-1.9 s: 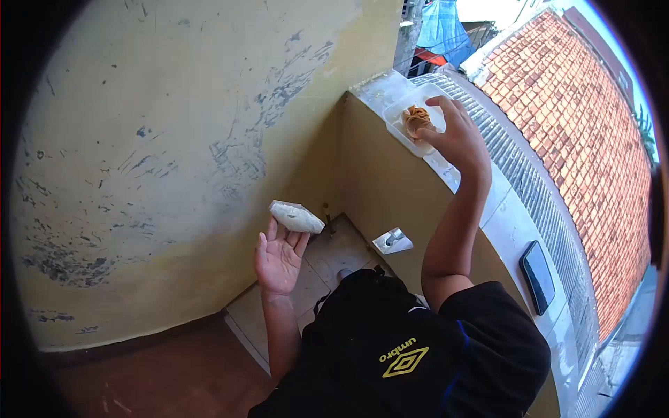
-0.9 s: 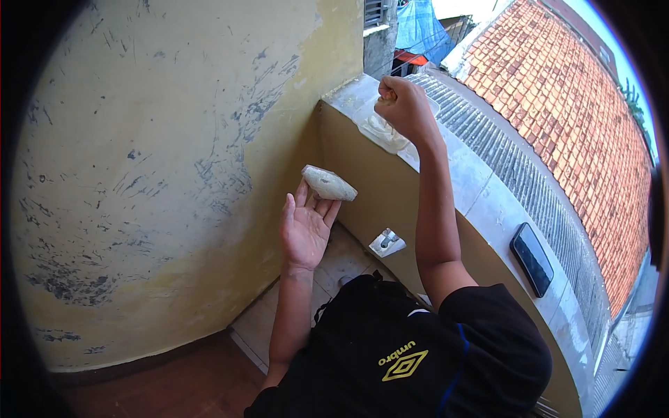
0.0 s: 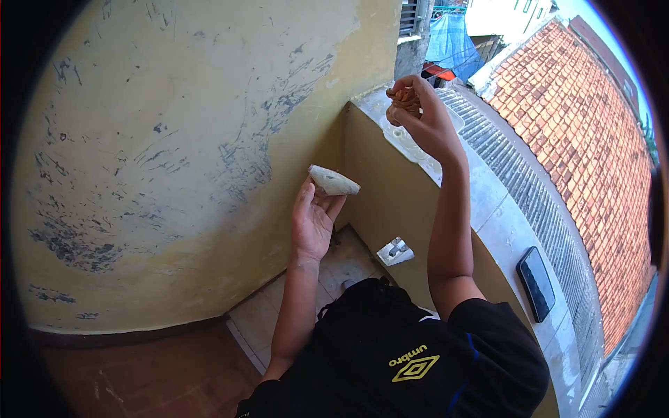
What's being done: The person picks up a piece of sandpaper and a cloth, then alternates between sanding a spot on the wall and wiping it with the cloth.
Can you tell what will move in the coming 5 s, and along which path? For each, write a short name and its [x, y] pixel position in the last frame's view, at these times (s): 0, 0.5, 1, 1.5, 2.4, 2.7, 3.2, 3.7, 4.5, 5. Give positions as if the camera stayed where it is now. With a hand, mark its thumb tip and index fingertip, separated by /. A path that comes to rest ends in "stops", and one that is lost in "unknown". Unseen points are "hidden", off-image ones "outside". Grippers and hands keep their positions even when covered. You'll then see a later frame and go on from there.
folded grey sandpaper: [333, 181] [260, 198] [274, 217] [273, 214] [271, 210] [267, 204] [259, 229] [229, 269] [157, 325] [169, 318]
crumpled orange-brown cloth: [405, 103] [275, 196] [290, 200] [279, 214] [306, 210] [281, 201] [376, 154] [421, 138] stops
left hand: [305, 185]/[319, 171] [250, 205]/[263, 187] [256, 220]/[264, 208] [260, 221]/[270, 212] [251, 211]/[257, 206] [260, 205]/[268, 198] [239, 232]/[244, 220] [212, 272]/[217, 264] [151, 338]/[152, 325] [147, 324]/[161, 311]
right hand: [392, 110]/[396, 94] [272, 198]/[268, 184] [283, 203]/[281, 191] [271, 220]/[275, 207] [295, 210]/[302, 207] [274, 202]/[281, 197] [373, 140]/[381, 138] [360, 166]/[359, 163] [174, 294]/[173, 290] [174, 307]/[167, 311]

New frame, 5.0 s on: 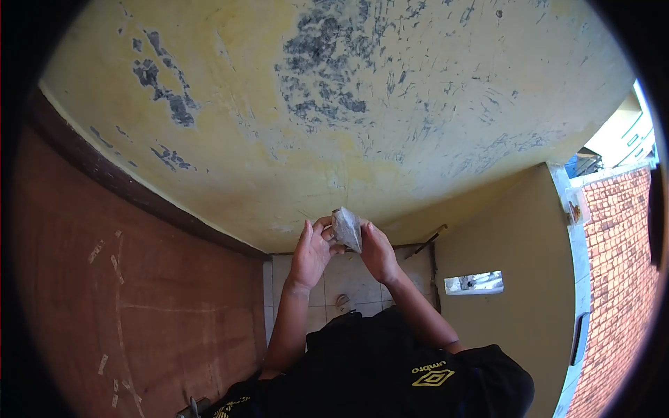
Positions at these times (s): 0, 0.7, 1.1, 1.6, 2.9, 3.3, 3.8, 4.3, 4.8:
folded grey sandpaper: [347, 229] [397, 313] [388, 328] [345, 255] [335, 150] [334, 140] [328, 142] [319, 145] [287, 142]
left hand: [303, 218]/[336, 216] [386, 304]/[392, 301] [382, 316]/[383, 311] [302, 240]/[306, 231] [275, 128]/[280, 127] [272, 129]/[275, 126] [271, 129]/[274, 125] [268, 122]/[272, 119] [269, 126]/[276, 125]
right hand: [372, 221]/[345, 220] [413, 315]/[405, 302] [403, 338]/[397, 320] [354, 258]/[352, 246] [316, 149]/[335, 142] [318, 148]/[334, 136] [307, 147]/[323, 136] [303, 155]/[316, 143] [282, 156]/[291, 143]

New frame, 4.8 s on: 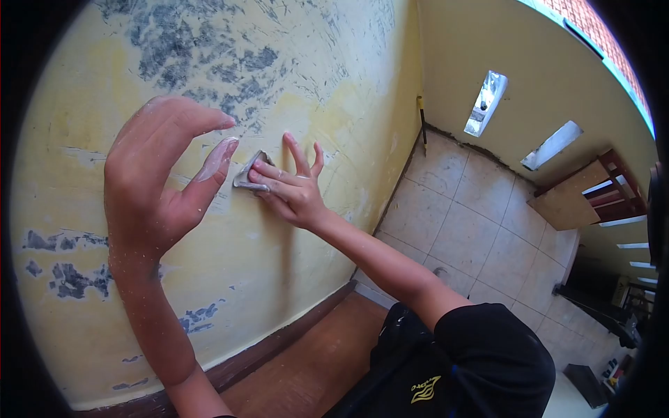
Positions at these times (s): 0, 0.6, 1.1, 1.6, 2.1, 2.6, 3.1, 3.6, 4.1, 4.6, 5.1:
folded grey sandpaper: [252, 172] [298, 122] [271, 162] [302, 121] [268, 164] [281, 131] [305, 98] [301, 122] [297, 135] [262, 163] [268, 152]
left hand: [213, 143]/[216, 124] [209, 147]/[214, 128] [220, 144]/[221, 125] [209, 148]/[227, 127] [216, 154]/[235, 125] [216, 143]/[234, 115] [230, 150]/[244, 128] [205, 147]/[217, 123] [210, 142]/[219, 119] [216, 148]/[225, 124] [214, 141]/[221, 119]
right hand: [265, 188]/[255, 169] [293, 144]/[292, 123] [277, 177]/[268, 161] [293, 143]/[293, 121] [280, 178]/[273, 156] [276, 157]/[271, 134] [292, 120]/[297, 95] [298, 142]/[296, 122] [299, 152]/[291, 133] [271, 181]/[263, 160] [279, 169]/[269, 148]

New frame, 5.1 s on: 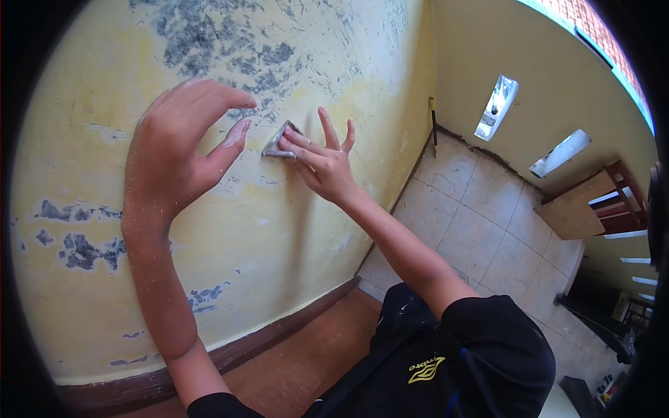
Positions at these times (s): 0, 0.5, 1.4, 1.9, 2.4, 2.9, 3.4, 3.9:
folded grey sandpaper: [281, 142] [277, 154] [314, 110] [294, 125] [279, 144] [272, 156] [273, 156] [266, 158]
left hand: [232, 126]/[241, 106] [224, 121]/[228, 100] [204, 132]/[209, 107] [215, 141]/[221, 108] [216, 135]/[226, 107] [234, 131]/[244, 105] [230, 134]/[242, 99] [232, 137]/[243, 97]
right hand: [291, 159]/[282, 138] [289, 167]/[277, 150] [309, 133]/[312, 111] [293, 151]/[288, 130] [283, 169]/[273, 151] [281, 176]/[269, 158] [283, 172]/[272, 154] [275, 178]/[264, 158]

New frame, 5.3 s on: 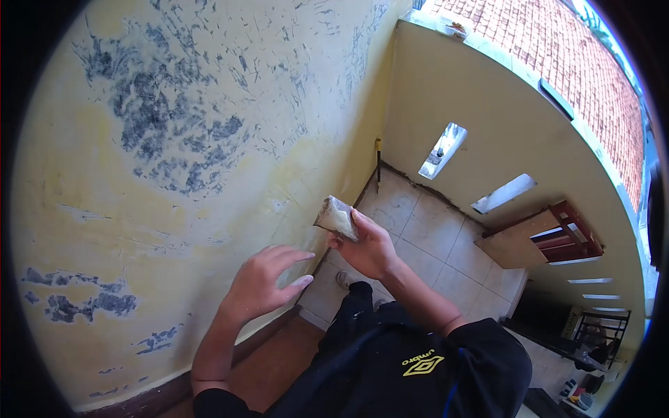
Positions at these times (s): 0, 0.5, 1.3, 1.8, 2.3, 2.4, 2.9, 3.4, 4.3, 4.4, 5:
folded grey sandpaper: [337, 217] [358, 165] [372, 145] [372, 158] [364, 176] [366, 175] [393, 135] [410, 132] [401, 138] [398, 136] [353, 140]
crumpled orange-brown cloth: [457, 28] [457, 28] [457, 28] [457, 28] [451, 22] [453, 17] [456, 15] [453, 11] [446, 6] [439, 7] [389, 99]
left hand: [307, 285]/[311, 262] [349, 183]/[350, 172] [366, 151]/[370, 149] [361, 160]/[366, 156] [354, 181]/[358, 177] [355, 179]/[359, 175] [381, 138]/[386, 136] [401, 136]/[404, 133] [392, 144]/[396, 139] [389, 141]/[393, 138] [348, 148]/[351, 149]
right hand: [356, 210]/[332, 207] [374, 163]/[361, 162] [463, 67]/[463, 62] [456, 33]/[443, 21] [445, 28]/[441, 24] [446, 16]/[443, 18] [447, 16]/[451, 15] [445, 10]/[447, 17] [428, 2]/[435, 12] [419, 4]/[425, 11] [375, 110]/[375, 99]

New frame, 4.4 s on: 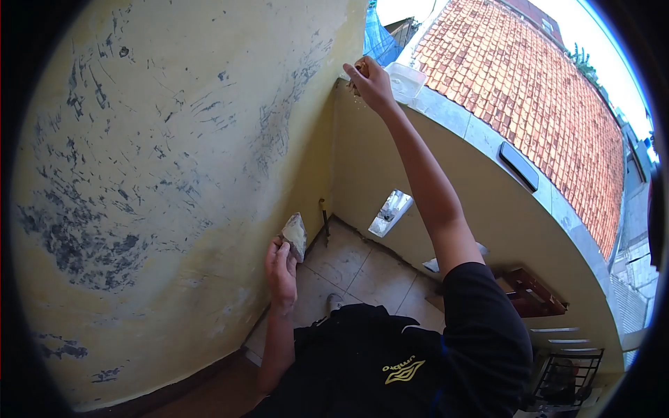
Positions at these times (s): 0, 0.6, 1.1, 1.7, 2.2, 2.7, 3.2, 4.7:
folded grey sandpaper: [295, 236] [247, 241] [212, 261] [194, 308] [191, 321] [181, 349] [161, 339] [141, 345]
crumpled orange-brown cloth: [361, 72] [264, 216] [216, 264] [178, 311] [178, 341] [160, 354] [150, 291] [126, 330]
left hand: [284, 242]/[291, 237] [241, 250]/[245, 249] [217, 278]/[218, 280] [192, 316]/[193, 317] [191, 330]/[193, 329] [179, 345]/[181, 344] [159, 348]/[160, 342] [141, 357]/[140, 350]
right hand: [345, 67]/[356, 73] [263, 215]/[268, 200] [216, 254]/[225, 247] [189, 288]/[197, 284] [188, 318]/[195, 312] [165, 328]/[173, 322] [165, 271]/[176, 243] [140, 312]/[132, 308]

